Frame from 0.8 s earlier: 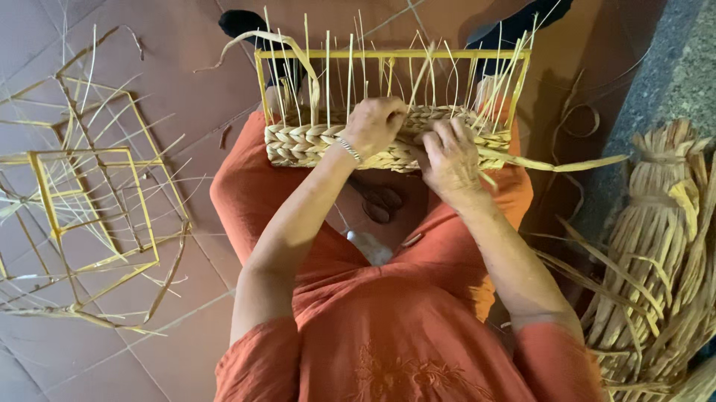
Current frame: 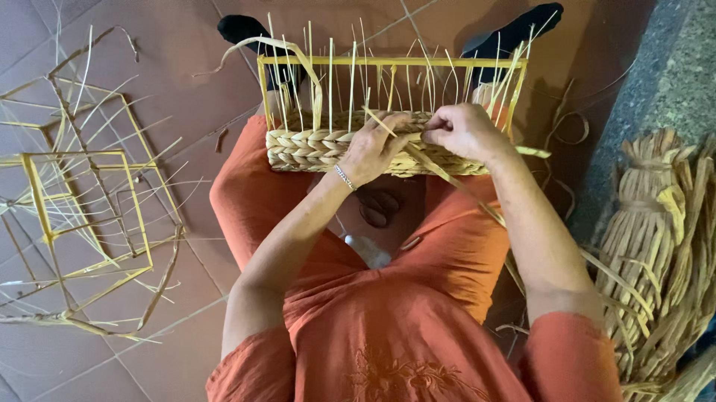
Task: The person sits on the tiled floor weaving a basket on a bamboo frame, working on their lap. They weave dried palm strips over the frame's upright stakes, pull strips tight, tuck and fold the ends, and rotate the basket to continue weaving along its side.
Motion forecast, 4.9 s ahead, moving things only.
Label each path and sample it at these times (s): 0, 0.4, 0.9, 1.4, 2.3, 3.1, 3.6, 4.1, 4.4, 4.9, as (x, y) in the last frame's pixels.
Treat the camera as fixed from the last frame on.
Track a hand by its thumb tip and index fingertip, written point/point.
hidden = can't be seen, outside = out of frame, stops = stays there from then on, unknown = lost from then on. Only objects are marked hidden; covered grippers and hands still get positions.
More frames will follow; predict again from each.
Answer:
partly woven basket on yellow frame: (392, 123) (391, 123) (390, 125) (389, 132) (388, 142) (387, 151) stops
long pale palm strip: (442, 173) (428, 171) (438, 182) (448, 195) (462, 206) (465, 213) stops
wide yellowish palm strip: (673, 207) (673, 207) (673, 207) (673, 207) (690, 233) (686, 245) (652, 235) outside (621, 305) (659, 227)
left hand: (408, 139)/(407, 123) (399, 137)/(400, 134) (405, 125)/(404, 106) (412, 127)/(417, 112) (399, 154)/(399, 136) (404, 191)/(408, 184) (430, 226)/(437, 218) (406, 231)/(411, 225) (402, 237)/(407, 230) (403, 228)/(408, 220)
right hand: (424, 136)/(429, 132) (418, 135)/(436, 133) (459, 155)/(466, 154) (442, 185)/(452, 182) (691, 234)/(696, 234) (668, 241)/(655, 245) (628, 217)/(636, 216) outside (589, 277)/(587, 272) (642, 235)/(653, 232)

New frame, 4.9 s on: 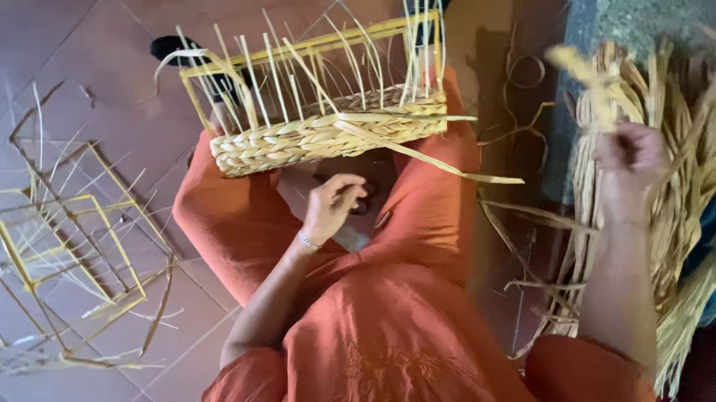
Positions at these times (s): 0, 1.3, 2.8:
partly woven basket on yellow frame: (321, 109) (321, 109) (323, 92)
wide yellowish palm strip: (606, 117) (442, 236) (455, 116)
left hand: (358, 188)/(362, 179) (270, 176)/(278, 177) (326, 113)/(322, 97)
right hand: (596, 133)/(605, 127) (291, 197)/(298, 209) (376, 118)/(380, 112)

